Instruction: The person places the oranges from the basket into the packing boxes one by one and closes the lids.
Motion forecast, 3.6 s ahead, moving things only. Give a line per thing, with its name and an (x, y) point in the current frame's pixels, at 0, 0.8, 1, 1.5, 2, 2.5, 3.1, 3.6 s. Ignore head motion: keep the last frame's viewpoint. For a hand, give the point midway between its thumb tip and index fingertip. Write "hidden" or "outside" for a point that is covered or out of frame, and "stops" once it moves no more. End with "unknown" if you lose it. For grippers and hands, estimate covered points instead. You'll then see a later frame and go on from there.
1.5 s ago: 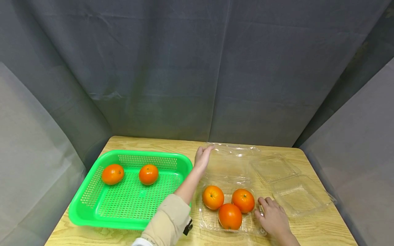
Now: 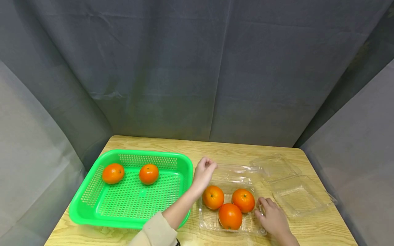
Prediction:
clear plastic clamshell box with three oranges: (230, 198) (231, 202) (231, 202) (231, 204) stops
left hand: (221, 163) (221, 171) (222, 172) (222, 179) (225, 189) (224, 200) (224, 211) (224, 216)
right hand: (260, 204) (274, 187) (278, 180) (268, 181) (267, 190) (266, 200) (265, 211) (264, 214)

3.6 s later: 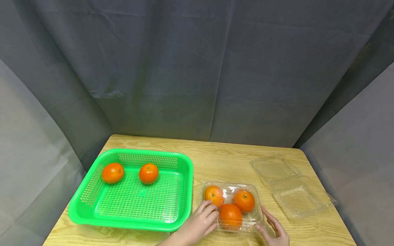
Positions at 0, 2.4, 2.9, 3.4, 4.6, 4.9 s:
left hand: (224, 216) (207, 225) (208, 224) (208, 219) (219, 212) (220, 212)

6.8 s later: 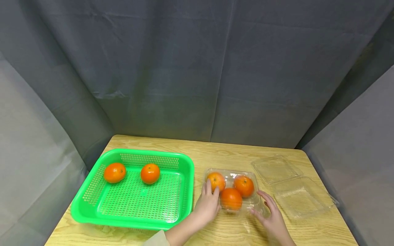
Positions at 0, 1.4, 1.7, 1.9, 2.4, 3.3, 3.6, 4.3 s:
clear plastic clamshell box with three oranges: (232, 191) (230, 174) (230, 171) (228, 168) (227, 163) (226, 157) stops
left hand: (224, 195) (223, 177) (222, 173) (222, 169) (221, 163) (219, 157) stops
right hand: (258, 198) (254, 179) (253, 175) (252, 173) (250, 167) (248, 160) (247, 159) (247, 157)

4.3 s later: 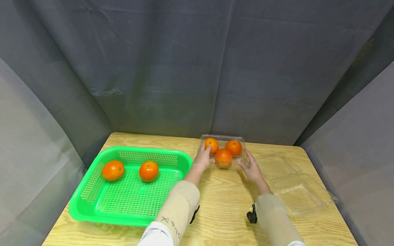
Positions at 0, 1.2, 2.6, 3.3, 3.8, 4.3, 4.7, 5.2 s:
empty clear plastic clamshell box: (290, 181) (290, 181) (290, 181) (290, 181) (290, 181) (290, 181) (289, 184) (284, 189)
left hand: (218, 152) (221, 154) (253, 169) (261, 178) (266, 182) (270, 186) stops
right hand: (246, 155) (253, 162) (304, 185) (315, 195) (321, 202) (323, 209) (320, 212) (314, 217)

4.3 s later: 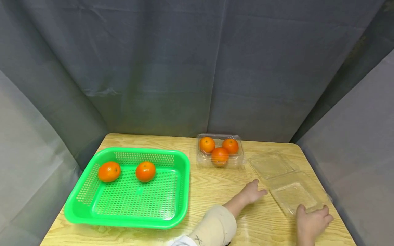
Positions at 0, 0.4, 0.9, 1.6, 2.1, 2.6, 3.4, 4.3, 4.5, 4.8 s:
empty clear plastic clamshell box: (287, 180) (285, 182) (280, 186) (279, 187) (278, 185) (271, 182) (257, 179) (244, 182) (241, 182) (236, 181)
left hand: (266, 184) (268, 187) (266, 187) (266, 185) (264, 183) (258, 182) (245, 180) (230, 177) (227, 176) (222, 175)
right hand: (319, 205) (315, 208) (309, 213) (308, 217) (306, 216) (300, 212) (292, 205) (277, 198) (273, 197) (267, 197)

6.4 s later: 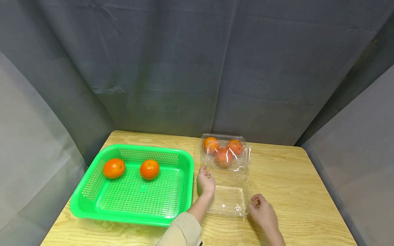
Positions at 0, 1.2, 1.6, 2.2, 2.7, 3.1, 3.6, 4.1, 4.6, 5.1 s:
left hand: (214, 171) (213, 171) (213, 165) (215, 164) (197, 164) (181, 162) (167, 164) (163, 166) stops
right hand: (255, 200) (253, 192) stops

